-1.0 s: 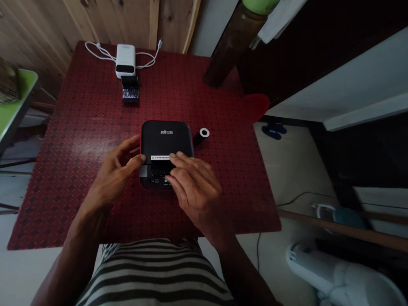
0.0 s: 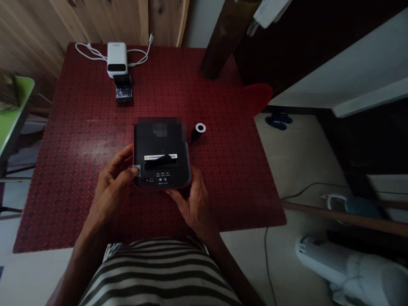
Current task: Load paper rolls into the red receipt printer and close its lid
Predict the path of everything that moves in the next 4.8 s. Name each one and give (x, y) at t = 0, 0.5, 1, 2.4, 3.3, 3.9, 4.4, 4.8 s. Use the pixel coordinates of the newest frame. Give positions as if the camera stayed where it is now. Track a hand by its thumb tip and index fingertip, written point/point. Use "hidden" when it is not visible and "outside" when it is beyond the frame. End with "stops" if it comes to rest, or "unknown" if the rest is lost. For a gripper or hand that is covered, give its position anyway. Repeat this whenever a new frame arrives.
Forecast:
black paper roll with white end: hidden hidden (159, 155) (229, 160) (192, 162) (192, 162) hidden hidden
black paper roll with white end: (198, 132) (198, 132) (198, 132) (198, 132) (198, 132) (248, 119) (158, 146) (159, 152)
left hand: (140, 165)/(138, 147) (140, 164)/(138, 146) (140, 164)/(139, 145) (141, 174)/(135, 146) (140, 173)/(136, 145) (141, 173)/(137, 145) stops
right hand: (167, 185)/(182, 163) (167, 185)/(180, 164) (166, 183)/(178, 165) (217, 165)/(221, 153) (215, 153)/(210, 144) (232, 130)/(233, 112) (166, 150)/(157, 151) (166, 145)/(157, 150)

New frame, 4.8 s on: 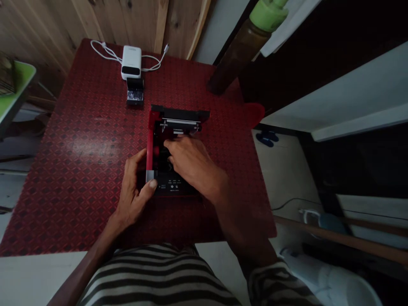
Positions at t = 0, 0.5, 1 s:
left hand: (155, 180)/(149, 150) (147, 166)/(146, 146) (154, 115)/(151, 123)
right hand: (175, 151)/(165, 155) (174, 164)/(170, 173) (182, 172)/(169, 177)

